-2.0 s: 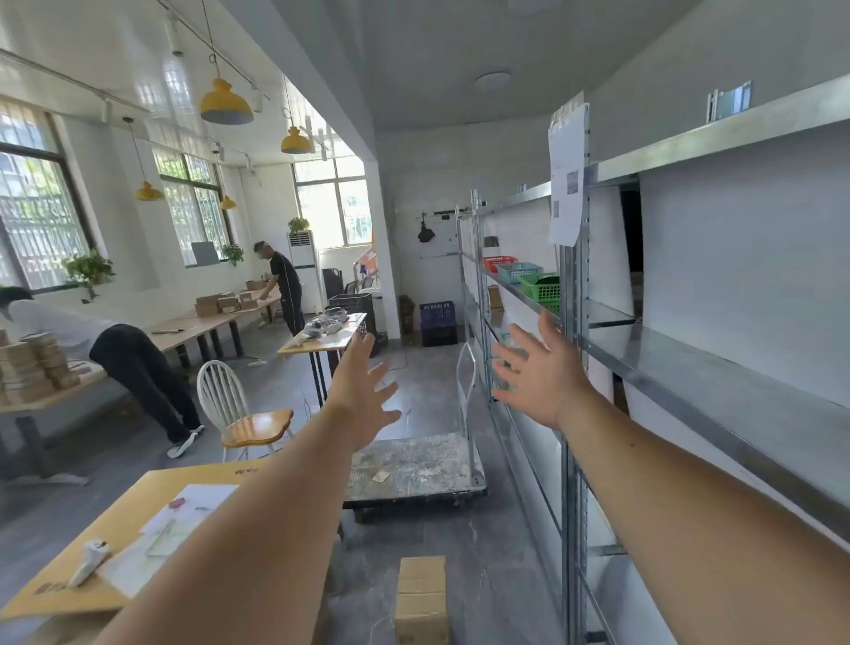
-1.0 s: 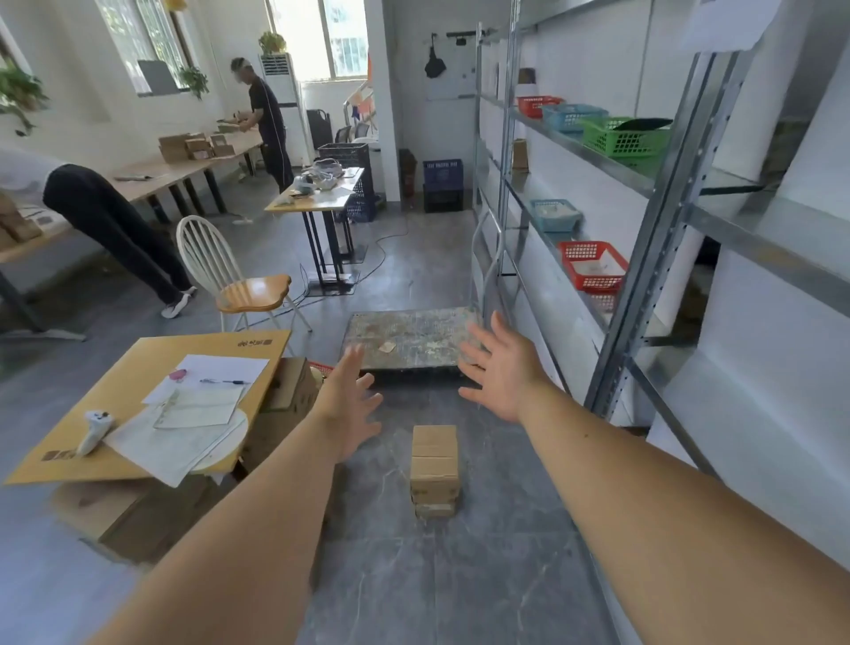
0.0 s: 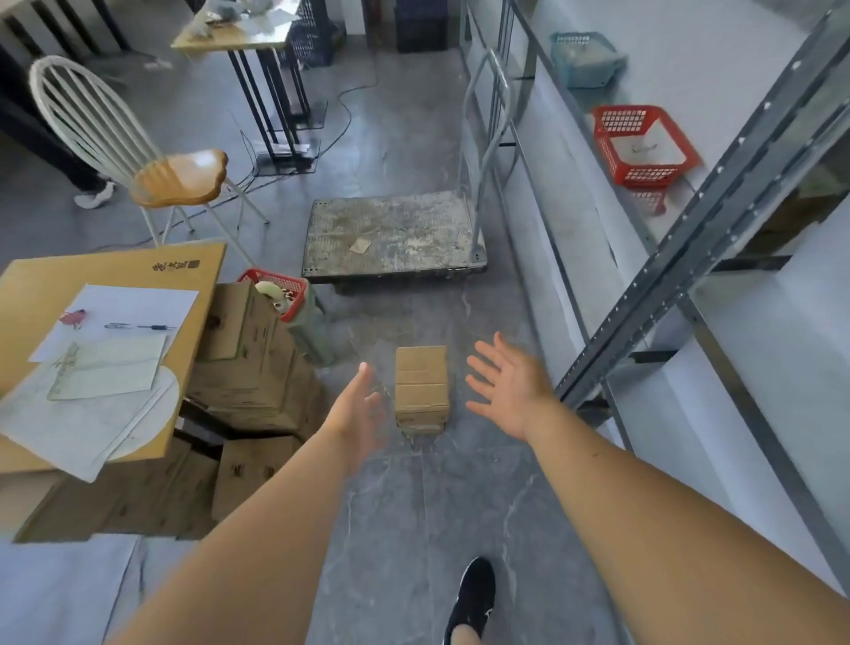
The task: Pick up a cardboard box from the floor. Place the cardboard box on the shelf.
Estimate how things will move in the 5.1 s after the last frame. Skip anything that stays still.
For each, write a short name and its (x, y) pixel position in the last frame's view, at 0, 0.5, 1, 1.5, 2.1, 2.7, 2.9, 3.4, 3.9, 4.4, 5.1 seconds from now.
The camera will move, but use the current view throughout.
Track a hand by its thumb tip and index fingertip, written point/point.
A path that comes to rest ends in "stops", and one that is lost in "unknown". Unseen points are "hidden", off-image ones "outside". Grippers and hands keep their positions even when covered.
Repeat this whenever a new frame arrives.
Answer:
brown cardboard box with red print and 7786 label: (421, 382) (421, 382) (421, 382) (421, 382) (421, 382) (422, 381) (423, 384) (423, 386) (424, 383) (422, 355) (427, 285)
left hand: (368, 360)/(370, 372) (391, 332)/(392, 352) (371, 331)/(373, 351) (392, 353)/(393, 370) (401, 371)/(398, 381) (401, 374)/(396, 384) (402, 375)/(395, 385) (403, 378)/(397, 389) (406, 375)/(398, 386) (405, 348)/(397, 355) (410, 282)/(403, 290)
right hand: (489, 332)/(471, 344) (490, 312)/(478, 330) (453, 317)/(451, 334) (449, 339)/(452, 350) (438, 368)/(441, 375) (431, 370)/(440, 376) (433, 377)/(439, 378) (433, 382)/(440, 382) (434, 379)/(439, 378) (434, 354)/(437, 352) (444, 280)/(446, 277)

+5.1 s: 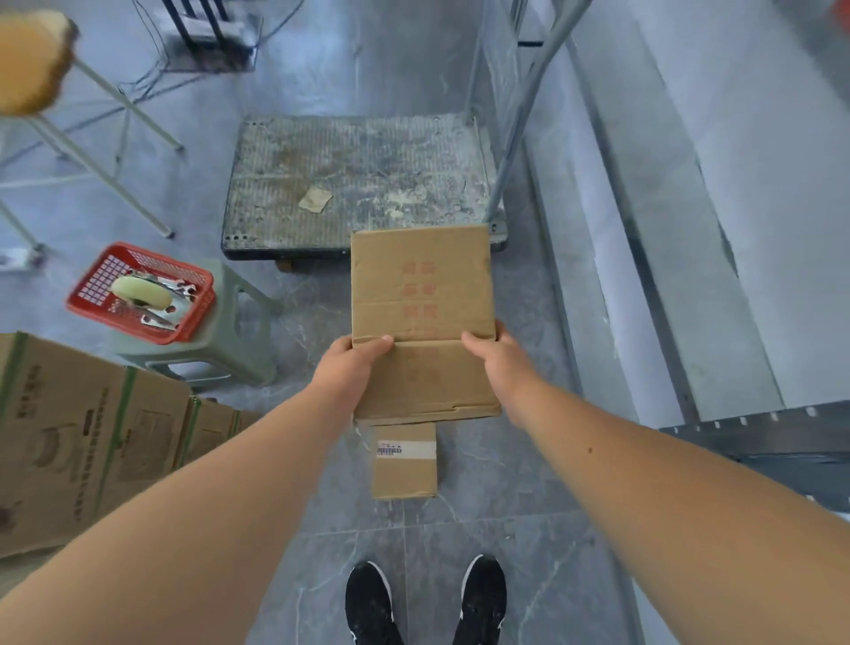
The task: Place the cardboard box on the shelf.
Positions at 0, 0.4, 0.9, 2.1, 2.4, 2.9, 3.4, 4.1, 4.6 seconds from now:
brown cardboard box with red print and 7786 label: (424, 323) (419, 191) hidden hidden hidden hidden hidden hidden hidden
left hand: (389, 335)/(375, 341) (372, 222)/(358, 230) unknown
right hand: (462, 334)/(463, 318) (477, 218)/(472, 194) unknown

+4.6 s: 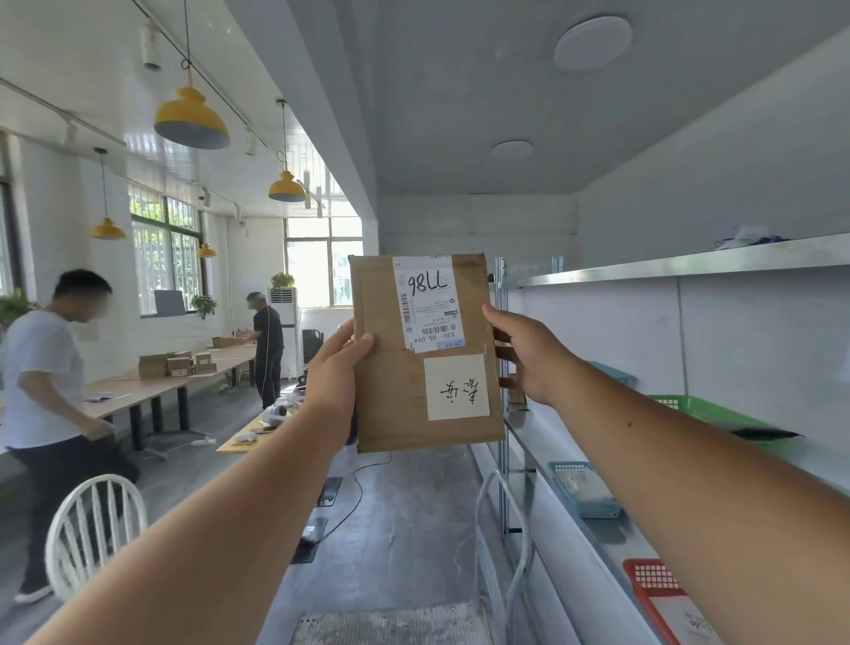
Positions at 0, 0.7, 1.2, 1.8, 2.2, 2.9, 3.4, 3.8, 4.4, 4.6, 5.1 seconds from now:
brown cardboard box with red print and 7786 label: (426, 352) (417, 357) (409, 367) (411, 379) (414, 363) (392, 347) (403, 348) (407, 343) (394, 350) (388, 352) (408, 375)
left hand: (371, 343)/(371, 322) (365, 339)/(350, 320) (349, 339)/(351, 346) (307, 350)/(343, 353) (315, 382)/(320, 360) (299, 356)/(335, 360) (307, 365)/(319, 373) (327, 363)/(333, 375) (339, 396)/(342, 351) (333, 368)/(336, 361) (324, 351)/(342, 367)
right hand: (474, 306)/(466, 322) (460, 368)/(460, 341) (453, 371)/(464, 336) (464, 402)/(472, 360) (461, 359)/(471, 348) (448, 358)/(464, 327) (453, 338)/(472, 321) (436, 336)/(448, 323) (443, 334)/(431, 342) (450, 332)/(434, 338) (468, 338)/(443, 352)

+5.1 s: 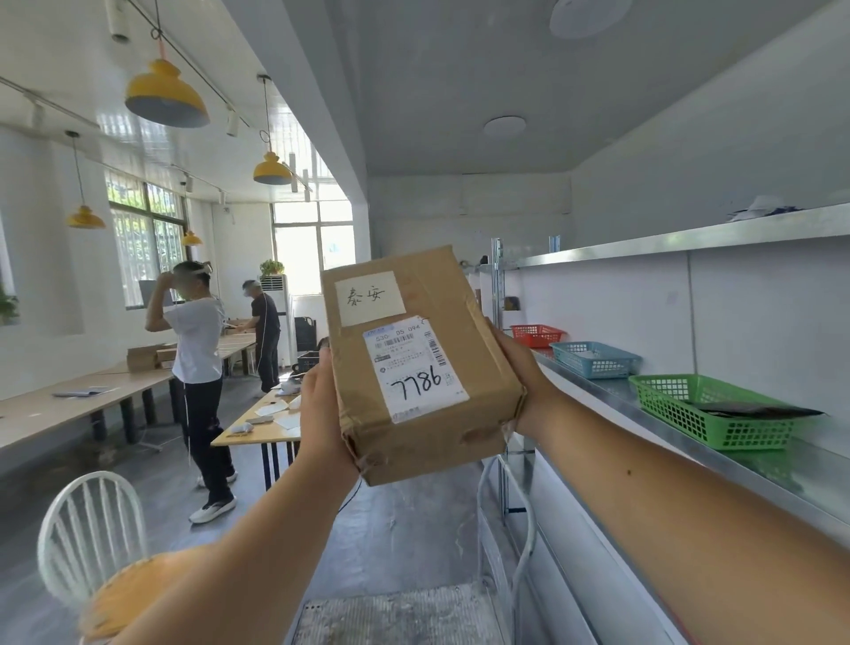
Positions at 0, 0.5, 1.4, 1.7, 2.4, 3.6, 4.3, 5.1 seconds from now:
brown cardboard box with red print and 7786 label: (416, 363) (415, 369) (430, 368) (430, 398) (430, 412) (746, 644) outside hidden
left hand: (323, 340)/(342, 356) (319, 357)/(376, 361) (338, 346)/(397, 354) (340, 354)/(396, 375) (333, 365)/(393, 394) (599, 531)/(652, 567) outside unknown
right hand: (479, 320)/(454, 337) (489, 320)/(443, 332) (488, 329)/(460, 348) (491, 354)/(468, 357) (487, 348)/(462, 361) outside/(788, 586) unknown

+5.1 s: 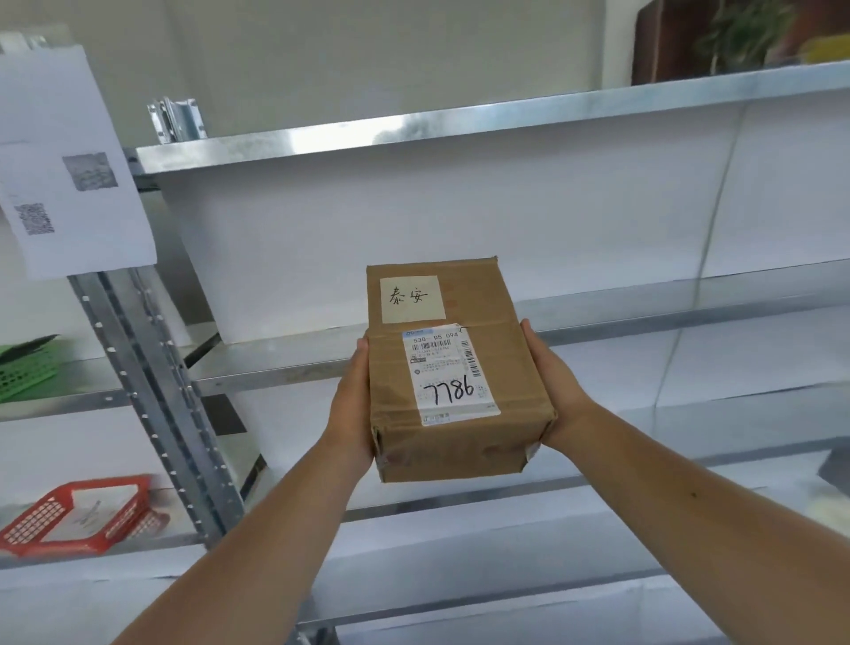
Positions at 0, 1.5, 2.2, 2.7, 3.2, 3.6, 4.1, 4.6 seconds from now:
brown cardboard box with red print and 7786 label: (452, 368) outside outside outside outside outside outside outside
left hand: (367, 341)/(404, 346) outside outside outside outside outside outside outside
right hand: (520, 324)/(479, 345) outside outside outside outside outside outside outside

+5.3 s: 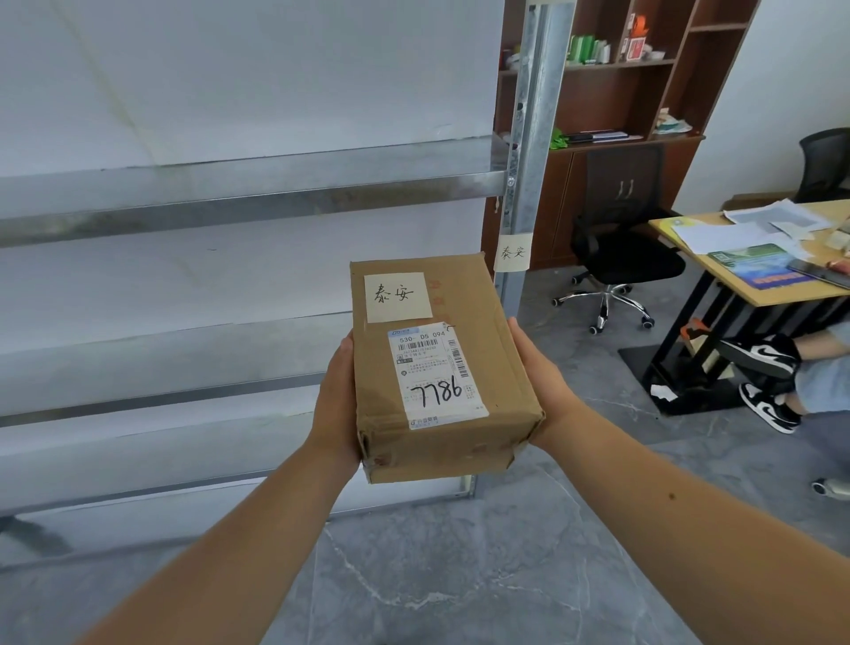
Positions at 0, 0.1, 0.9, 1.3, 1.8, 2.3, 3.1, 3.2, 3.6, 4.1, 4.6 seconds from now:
brown cardboard box with red print and 7786 label: (440, 367) (440, 364) (404, 349) (392, 351) (375, 346) (370, 344) (353, 312) (352, 312) (343, 310) (334, 304) (332, 300)
left hand: (359, 340)/(398, 334) (365, 337)/(404, 332) (331, 316)/(354, 336) (325, 334)/(349, 355) (314, 327)/(341, 336) (329, 325)/(316, 323) (347, 353)/(332, 336) (347, 355)/(331, 335) (322, 339)/(314, 323) (292, 357)/(303, 316) (334, 357)/(320, 311)
right hand: (504, 319)/(474, 338) (504, 318)/(476, 336) (454, 308)/(425, 328) (432, 318)/(414, 331) (419, 326)/(419, 332) (409, 339)/(419, 341) (365, 344)/(392, 341) (358, 342)/(384, 337) (358, 333)/(370, 316) (344, 350)/(343, 304) (351, 359)/(334, 311)

